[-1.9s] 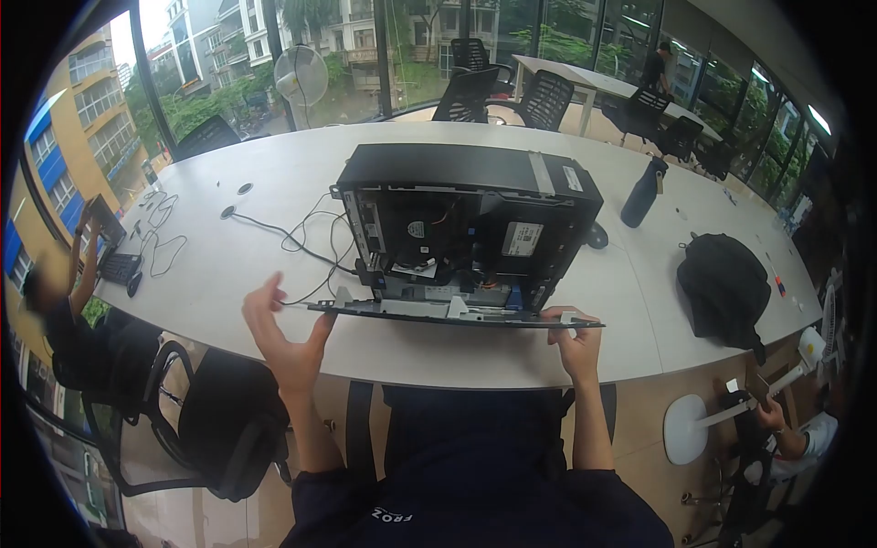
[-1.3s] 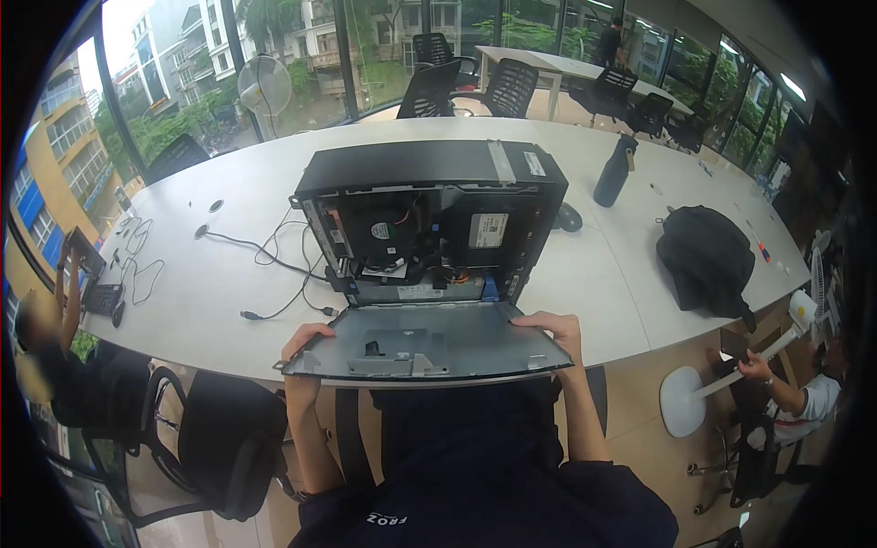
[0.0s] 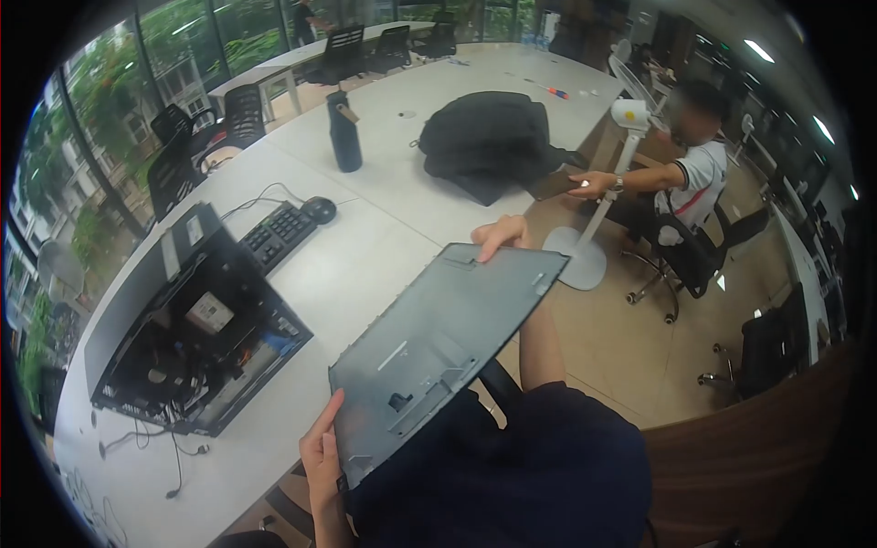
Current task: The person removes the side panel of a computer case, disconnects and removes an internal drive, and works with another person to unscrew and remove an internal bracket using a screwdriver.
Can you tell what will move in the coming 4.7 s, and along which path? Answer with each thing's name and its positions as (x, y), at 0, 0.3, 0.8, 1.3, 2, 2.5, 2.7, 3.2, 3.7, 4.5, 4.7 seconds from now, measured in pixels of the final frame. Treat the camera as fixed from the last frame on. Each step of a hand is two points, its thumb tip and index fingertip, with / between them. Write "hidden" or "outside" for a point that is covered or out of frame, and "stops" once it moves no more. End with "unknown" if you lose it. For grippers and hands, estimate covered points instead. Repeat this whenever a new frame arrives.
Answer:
gray metal computer side panel: (432, 349) (426, 319) (408, 283) (399, 277) (389, 270) (381, 266) stops
dark brown wallet: (554, 184) (554, 184) (554, 184) (556, 181) (549, 186) (543, 175) (554, 168) (556, 159) (555, 168) (553, 190) (491, 173)
black backpack: (485, 141) (485, 141) (485, 141) (485, 141) (485, 141) (485, 141) (487, 142) (482, 146) (466, 145) (480, 149) (479, 148)
left hand: (324, 433)/(337, 399) (345, 400)/(339, 362) (353, 345)/(336, 306) (360, 326)/(339, 295) (365, 327)/(345, 299) (432, 274)/(412, 222) (455, 196)/(443, 158) (478, 182)/(470, 180) (535, 158)/(528, 156) (465, 148)/(462, 144) (470, 155)/(465, 152)
right hand: (515, 262)/(483, 259) (511, 239)/(471, 240) (511, 193)/(507, 196) (552, 179)/(553, 183) (545, 187)/(545, 184) (542, 175)/(544, 167) (541, 169)/(544, 165) (540, 156)/(540, 157) (545, 157)/(543, 161) (577, 203)/(579, 191) (530, 197)/(528, 177)

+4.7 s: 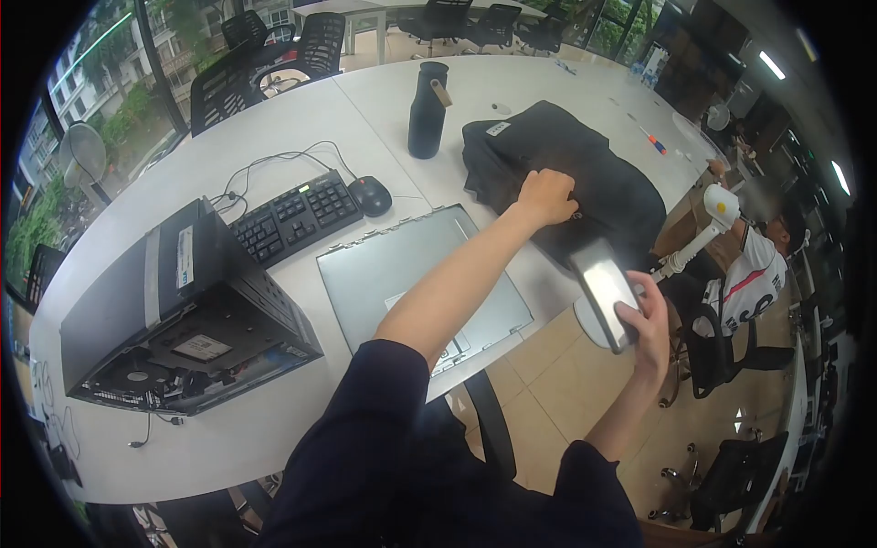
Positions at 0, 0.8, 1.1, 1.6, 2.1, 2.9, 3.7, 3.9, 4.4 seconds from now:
dark brown wallet: (606, 290) (546, 220) (547, 219) (536, 219) hidden hidden hidden hidden hidden
left hand: (567, 204)/(562, 198) (549, 158)/(554, 153) (555, 167)/(562, 159) (557, 186)/(565, 173) (547, 177)/(555, 166) (599, 443)/(593, 420) unknown
right hand: (619, 304)/(624, 275) (551, 214)/(562, 196) (554, 206)/(573, 203) (544, 195)/(545, 193) (534, 169)/(529, 179) (508, 227)/(523, 197) (543, 225)/(554, 195) (540, 238)/(544, 204) (526, 217)/(532, 186)

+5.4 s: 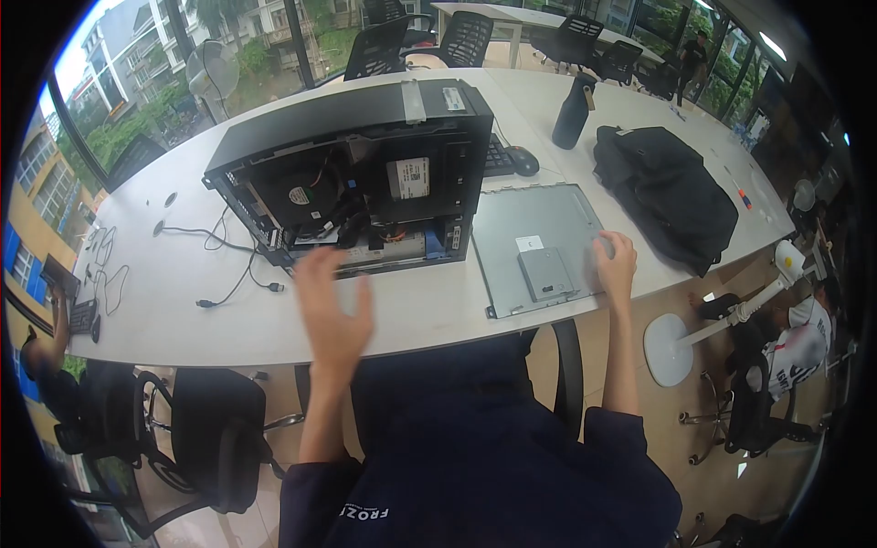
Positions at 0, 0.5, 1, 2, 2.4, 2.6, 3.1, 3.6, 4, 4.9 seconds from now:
black slim optical drive: (410, 178) (410, 178) (410, 178) (410, 178) (415, 162) (415, 162) (409, 169) (400, 174) (419, 237) (448, 274)
left hand: (361, 281)/(340, 251) (313, 250)/(268, 229) (315, 261)/(264, 236) (385, 181)/(355, 178) (393, 170)/(357, 155) (395, 172)/(361, 165) (387, 178)/(353, 161) (375, 186)/(349, 170) (368, 240)/(355, 219) (385, 264)/(407, 252)
right hand: (595, 246)/(600, 234) (435, 201)/(477, 145) (436, 181)/(462, 139) (432, 213)/(457, 162) (432, 219)/(455, 162) (439, 214)/(461, 161) (443, 220)/(465, 169) (443, 220)/(463, 168) (451, 247)/(465, 203) (454, 286)/(454, 267)

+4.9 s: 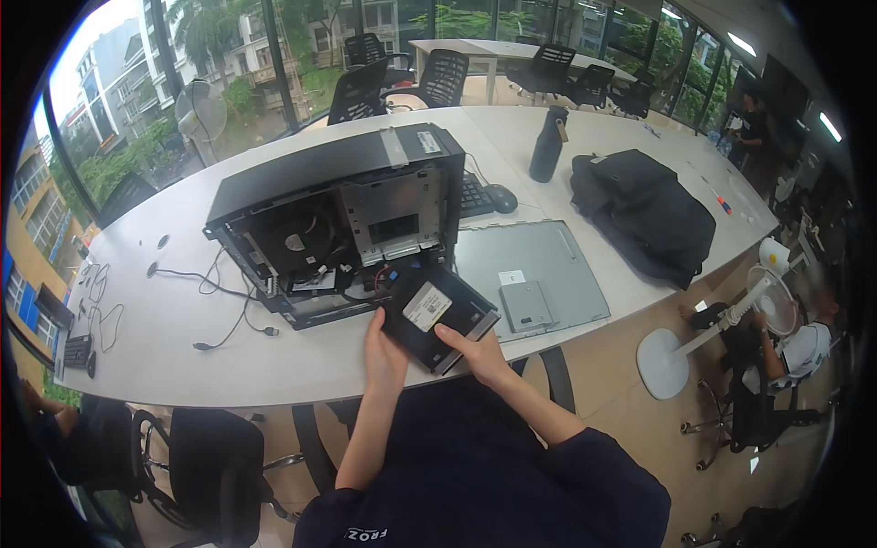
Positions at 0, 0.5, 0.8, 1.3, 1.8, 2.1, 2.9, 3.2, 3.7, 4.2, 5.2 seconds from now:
black slim optical drive: (436, 314) (452, 318) (453, 324) (463, 316) (464, 315) (473, 312) (465, 318) (459, 321) (561, 267) (566, 264) (549, 260)
small black SSD with white label: (314, 282) (314, 282) (314, 282) (315, 299) (320, 312) (328, 323) stops
black drive power cable: (356, 301) (374, 311) (376, 308) (375, 312) (380, 315) (386, 322) (383, 324) (375, 328) stops
orange SATA cable with blue plug: (389, 277) (389, 277) (389, 277) (389, 277) (389, 277) (389, 277) (389, 277) (386, 317) (395, 325) (411, 323) (415, 327)
left hand: (376, 308)/(396, 295) (391, 314)/(407, 304) (393, 313)/(410, 305) (399, 315)/(407, 317) (406, 318)/(415, 327) (420, 321)/(428, 332) (415, 321)/(424, 344) (395, 319)/(403, 347) (427, 325)/(425, 347) (431, 325)/(431, 347) (322, 362)/(300, 348)
right hand: (442, 325)/(441, 307) (460, 330)/(458, 309) (456, 342)/(454, 317) (467, 339)/(464, 313) (475, 342)/(461, 320) (484, 339)/(474, 323) (479, 343)/(463, 324) (481, 343)/(466, 321) (564, 277)/(566, 267) (568, 277)/(573, 264) (581, 274)/(584, 262)

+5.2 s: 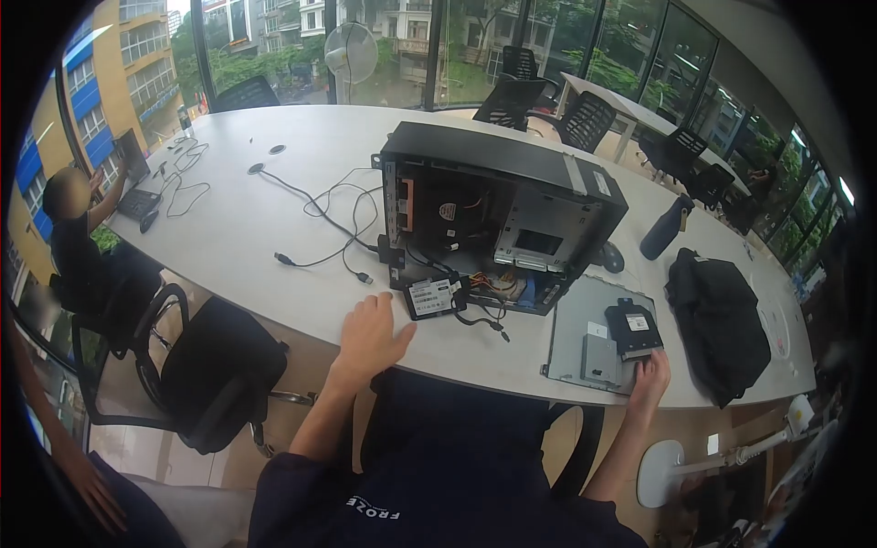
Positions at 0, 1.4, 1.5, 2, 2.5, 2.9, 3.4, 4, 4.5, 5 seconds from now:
small black SSD with white label: (432, 297) (452, 332) (452, 330) (448, 339) (452, 338) (459, 342) (456, 357) (633, 313) (630, 311) (606, 310)
black drive power cable: (477, 322) (493, 303) (491, 302) (490, 304) (488, 306) (490, 312) (484, 309) (471, 316) stops
left hand: (411, 328)/(395, 306) (454, 339)/(465, 314) (454, 335)/(463, 312) (451, 334)/(460, 325) (455, 335)/(465, 317) (463, 340)/(468, 324) (455, 354)/(466, 344) (485, 373)/(491, 364) (499, 390)/(509, 361) (500, 391)/(508, 361)
right hand: (656, 352)/(659, 344) (483, 311)/(478, 302) (478, 311)/(476, 308) (490, 314)/(492, 309) (473, 310)/(470, 309) (484, 316)/(481, 312) (483, 321)/(476, 318) (643, 319)/(642, 314) (638, 318)/(648, 313) (605, 326)/(621, 308)

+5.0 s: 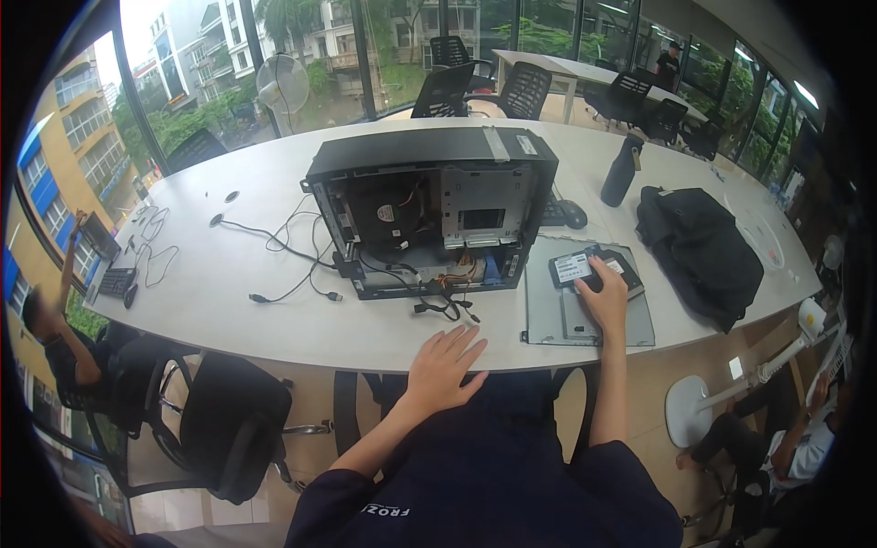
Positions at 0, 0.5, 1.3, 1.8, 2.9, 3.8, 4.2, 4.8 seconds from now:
small black SSD with white label: (573, 267) (560, 273) (551, 277) stops
left hand: (484, 372)/(484, 341) (484, 372)/(483, 342) (479, 372)/(478, 344) (401, 296)/(347, 267) (345, 522)/(352, 510) (351, 494)/(369, 445) (433, 479)/(516, 471) (497, 356)/(504, 350)
right hand: (578, 283)/(590, 262) (580, 282)/(584, 268) (598, 269)/(599, 259) (486, 284)/(528, 241) (493, 291)/(524, 242) (494, 292)/(527, 241) (496, 292)/(528, 243) (475, 356)/(477, 353)

